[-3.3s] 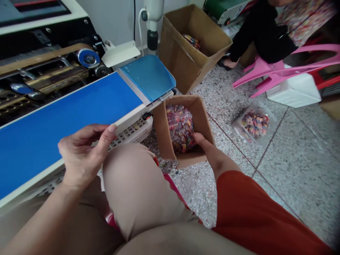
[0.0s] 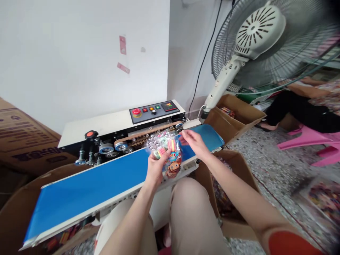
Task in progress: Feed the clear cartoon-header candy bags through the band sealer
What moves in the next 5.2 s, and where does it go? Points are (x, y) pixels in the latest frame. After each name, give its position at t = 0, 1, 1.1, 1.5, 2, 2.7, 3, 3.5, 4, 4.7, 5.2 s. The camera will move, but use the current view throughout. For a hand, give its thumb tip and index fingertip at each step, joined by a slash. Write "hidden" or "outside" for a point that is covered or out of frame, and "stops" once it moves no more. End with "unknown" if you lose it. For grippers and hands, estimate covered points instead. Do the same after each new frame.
bunch of clear cartoon candy bags: (166, 152) (169, 151) (170, 152) (170, 154) (170, 155) (173, 154) (173, 154) (171, 151) (168, 152) (169, 155) (171, 154)
clear cartoon bag of green candy: hidden hidden (174, 148) (193, 138) (164, 149) (98, 176) (98, 176) hidden hidden hidden hidden
clear cartoon bag of pink candy: hidden hidden hidden hidden hidden hidden hidden (183, 141) (187, 137) (139, 159) (139, 159)
clear cartoon candy bag: hidden hidden hidden hidden hidden hidden hidden hidden hidden (191, 137) (162, 149)
right hand: (181, 134)/(179, 135) (179, 138)/(178, 140) (178, 142)/(180, 144) (194, 129)/(195, 131) (177, 145)/(178, 147) (185, 139)/(185, 142) (182, 142)/(184, 145) (191, 135)/(192, 143) (187, 126)/(190, 131) (188, 132)/(193, 136) (178, 141)/(174, 145)

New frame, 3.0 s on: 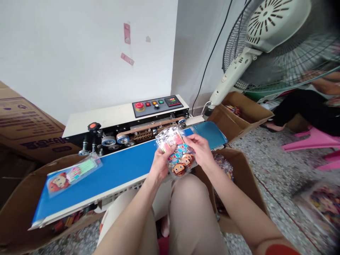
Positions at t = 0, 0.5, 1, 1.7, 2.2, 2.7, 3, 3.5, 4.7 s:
bunch of clear cartoon candy bags: (175, 149) (172, 146) (170, 147) (171, 151) (173, 149) (172, 154) (171, 154) (166, 154) (170, 157)
clear cartoon bag of pink candy: hidden (185, 137) (190, 133) (140, 153) (140, 153) hidden hidden hidden hidden
clear cartoon candy bag: hidden hidden hidden (193, 133) (164, 144) (133, 155) hidden hidden hidden
clear cartoon candy bag: hidden hidden hidden hidden hidden hidden hidden (196, 136) (103, 169)
left hand: (176, 146)/(174, 142) (174, 147)/(171, 143) (172, 146)/(168, 144) (173, 146)/(171, 143) (173, 145)/(172, 143) (174, 146)/(173, 147) (172, 146)/(172, 146) (168, 144)/(170, 142) (165, 142)/(171, 146)
right hand: (184, 138)/(186, 141) (194, 132)/(194, 139) (190, 122)/(193, 128) (191, 128)/(195, 132) (180, 137)/(176, 140) unknown

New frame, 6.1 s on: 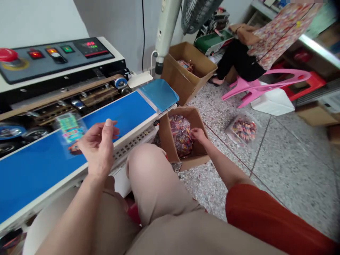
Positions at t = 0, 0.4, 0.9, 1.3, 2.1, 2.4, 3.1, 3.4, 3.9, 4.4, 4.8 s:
bunch of clear cartoon candy bags: hidden hidden hidden hidden hidden (181, 142) (170, 132) (119, 121) (94, 124) (97, 120) (96, 122)
clear cartoon candy bag: hidden hidden hidden hidden hidden hidden hidden hidden (138, 102) (95, 122) (35, 149)
left hand: (110, 123)/(117, 127) (128, 135)/(128, 140) (135, 137)/(135, 138) (137, 138)/(137, 138) (138, 138)/(137, 140) (141, 138)/(139, 140) (177, 136)/(175, 127) (127, 124)/(124, 117) (98, 122)/(98, 117) (102, 121)/(98, 115) (103, 120)/(103, 116)
right hand: (188, 129)/(189, 132) (182, 147)/(178, 140) (180, 144)/(175, 142) (179, 145)/(175, 143) (180, 148)/(177, 149) (182, 139)/(179, 139) (170, 113)/(180, 109) (128, 128)/(138, 115) (138, 98)/(145, 99) (114, 99)/(119, 103) (137, 91)/(141, 98)

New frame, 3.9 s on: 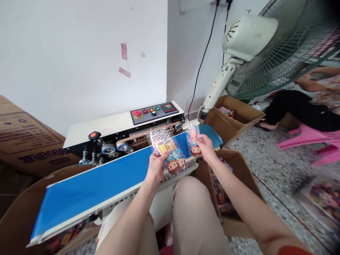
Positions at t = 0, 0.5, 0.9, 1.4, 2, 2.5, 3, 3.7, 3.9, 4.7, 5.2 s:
clear cartoon candy bag: (194, 140) (168, 149) (141, 158) (141, 158) (141, 158) hidden hidden hidden hidden hidden hidden
clear cartoon candy bag: hidden hidden (191, 141) (167, 150) (134, 161) (134, 161) hidden hidden hidden hidden hidden
clear cartoon candy bag: hidden hidden hidden hidden (192, 139) (164, 150) (123, 166) (123, 166) hidden hidden hidden
clear cartoon candy bag: hidden hidden hidden hidden hidden hidden (187, 137) (140, 158) (140, 158) hidden hidden
clear cartoon candy bag: hidden hidden hidden hidden hidden hidden hidden (194, 137) (181, 142) (120, 167) (120, 167)
clear cartoon candy bag: hidden hidden hidden hidden hidden hidden hidden hidden hidden (183, 141) (148, 156)
left hand: (172, 150)/(169, 146) (174, 150)/(169, 145) (175, 149)/(172, 146) (172, 147)/(171, 143) (172, 147)/(172, 145) (172, 147)/(172, 143) (172, 147)/(172, 147) (174, 148)/(171, 146) (173, 147)/(169, 144) (167, 143)/(171, 143) (174, 147)/(174, 143)
right hand: (193, 137)/(197, 138) (180, 137)/(181, 138) (194, 133)/(194, 137) (182, 133)/(182, 135) (191, 130)/(193, 133) (176, 141)/(178, 143) (190, 129)/(191, 131) (196, 130)/(196, 134) (186, 132)/(186, 134) (186, 132)/(186, 134) (188, 143)/(188, 144)

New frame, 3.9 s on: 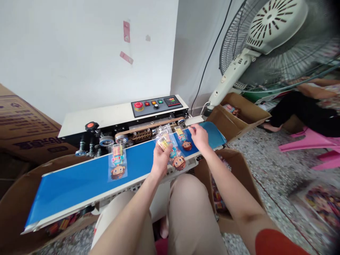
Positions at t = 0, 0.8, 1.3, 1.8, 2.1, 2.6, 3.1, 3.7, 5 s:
open cardboard box of candy bags: (231, 187) (231, 187) (231, 187) (231, 187) (231, 187) (232, 179) (229, 178) (225, 182) (221, 189)
clear cartoon candy bag: (183, 138) (118, 161) (118, 161) hidden hidden hidden hidden hidden hidden
clear cartoon candy bag: hidden (185, 137) (148, 151) (148, 151) hidden hidden hidden hidden hidden
clear cartoon candy bag: hidden hidden (189, 146) (178, 140) (178, 140) hidden hidden hidden hidden
left hand: (175, 143)/(170, 140) (169, 139)/(173, 139) (176, 143)/(176, 139) (173, 142)/(174, 139) (179, 144)/(180, 144) (192, 157)/(191, 158) (192, 159)/(189, 162) (191, 159)/(188, 162) (194, 161)/(191, 164)
right hand: (188, 128)/(188, 130) (188, 128)/(189, 130) (190, 140)/(190, 141) (190, 132)/(190, 131) (233, 159)/(232, 160) (228, 202)/(230, 204) (228, 221)/(227, 214) (217, 210)/(215, 208) (223, 184)/(218, 182)

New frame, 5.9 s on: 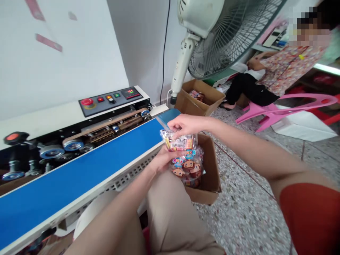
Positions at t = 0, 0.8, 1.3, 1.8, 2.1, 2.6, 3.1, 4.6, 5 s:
bunch of clear cartoon candy bags: (182, 152) (134, 153) (133, 148) (135, 148) (139, 146) (137, 147) (135, 145) (130, 145) (132, 149)
clear cartoon candy bag: hidden (156, 128) (153, 129) (95, 156) (95, 156) (95, 156) hidden hidden hidden
left hand: (186, 154)/(185, 145) (138, 147)/(138, 143) (134, 144)/(136, 140) (135, 142)/(138, 140) (137, 142)/(139, 139) (136, 141)/(137, 139) (133, 140)/(135, 137) (132, 139)/(133, 137) (131, 138)/(135, 138)
right hand: (172, 140)/(178, 133) (156, 120)/(159, 122) (145, 120)/(148, 121) (145, 126)/(149, 129) (144, 128)/(146, 133) (159, 115)/(162, 120) (141, 131)/(145, 135) (153, 117)/(156, 119) (139, 137)/(144, 139)

